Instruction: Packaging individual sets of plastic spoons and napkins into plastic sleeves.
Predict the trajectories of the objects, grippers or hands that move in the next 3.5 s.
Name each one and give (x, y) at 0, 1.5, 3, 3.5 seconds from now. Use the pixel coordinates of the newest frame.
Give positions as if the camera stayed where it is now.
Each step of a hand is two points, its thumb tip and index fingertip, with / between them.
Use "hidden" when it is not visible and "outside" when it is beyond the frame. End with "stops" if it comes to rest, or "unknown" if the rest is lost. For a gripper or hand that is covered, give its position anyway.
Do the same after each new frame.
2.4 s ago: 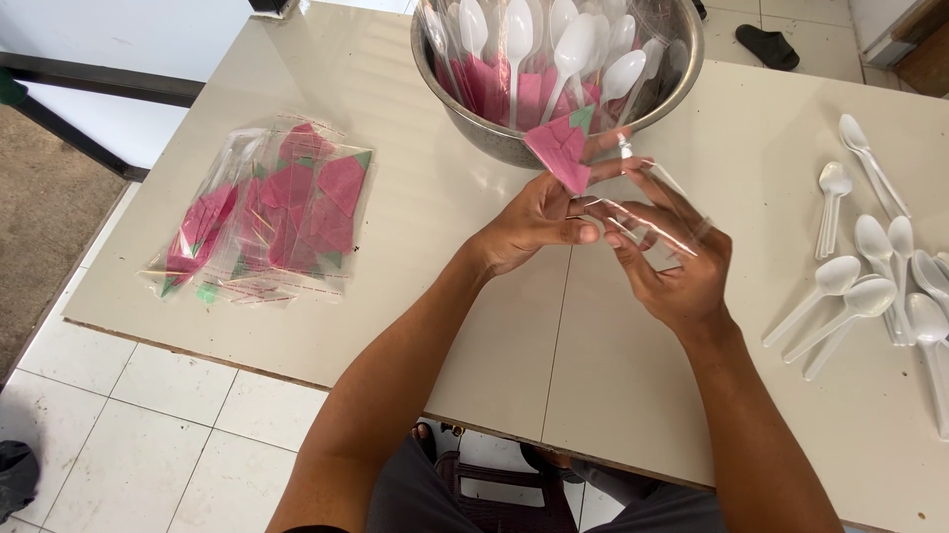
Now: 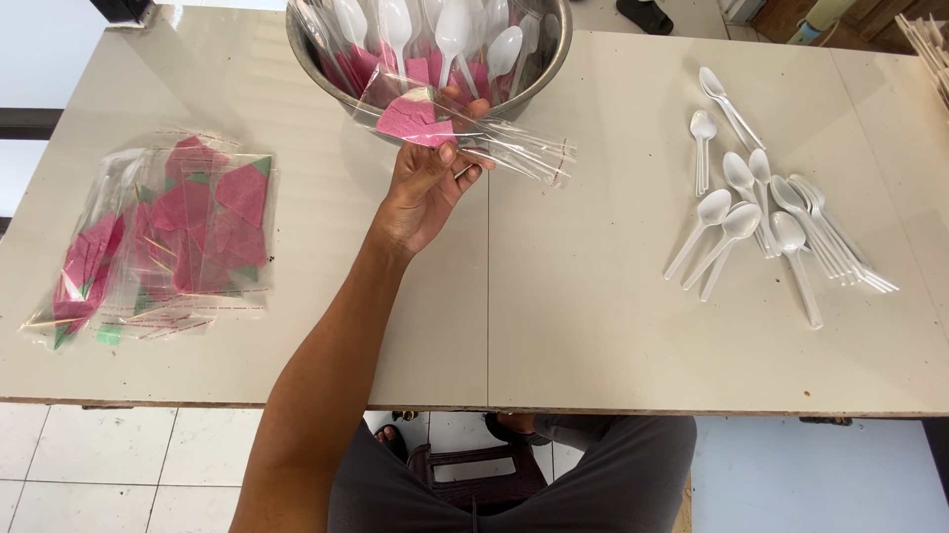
white plastic spoon: (700, 231) (650, 186) (516, 152) (491, 143)
left hand: (450, 149)/(459, 105) (467, 166)/(470, 106) (459, 153)/(458, 129) (431, 120)/(459, 123)
right hand: outside (699, 201)/(704, 190) (573, 180)/(588, 174) (549, 163)/(551, 163)

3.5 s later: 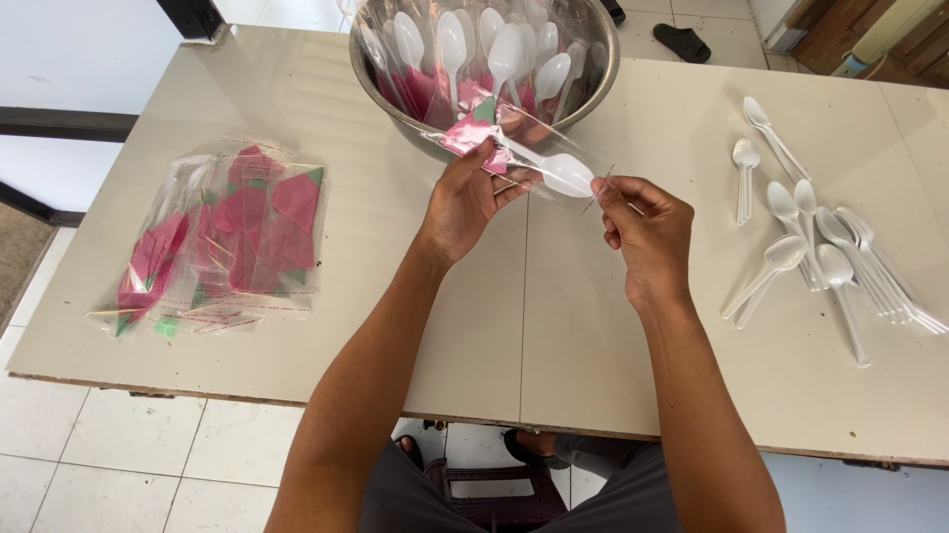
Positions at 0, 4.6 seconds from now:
clear plastic sleeve with pink napkin: (292, 224) (321, 187)
left hand: (483, 139)/(508, 144) (303, 200)/(301, 191)
right hand: (594, 184)/(596, 184) (629, 513)/(605, 505)

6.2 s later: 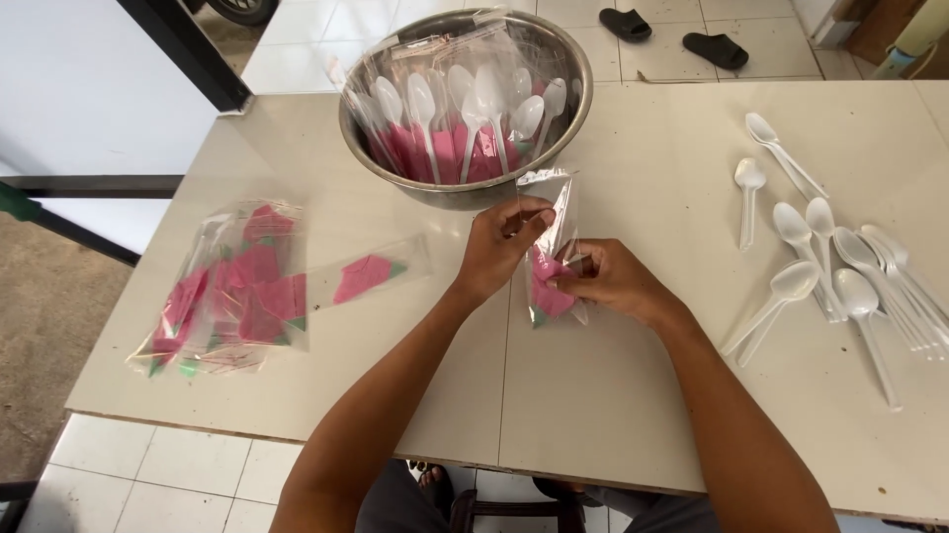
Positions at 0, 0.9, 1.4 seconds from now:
clear plastic sleeve with pink napkin: (552, 255) (540, 277) (524, 285)
left hand: (548, 213)/(552, 205) (546, 235)/(548, 226) (527, 221)/(557, 246)
right hand: (555, 287)/(554, 279) (585, 226)/(567, 220) (544, 253)/(559, 211)

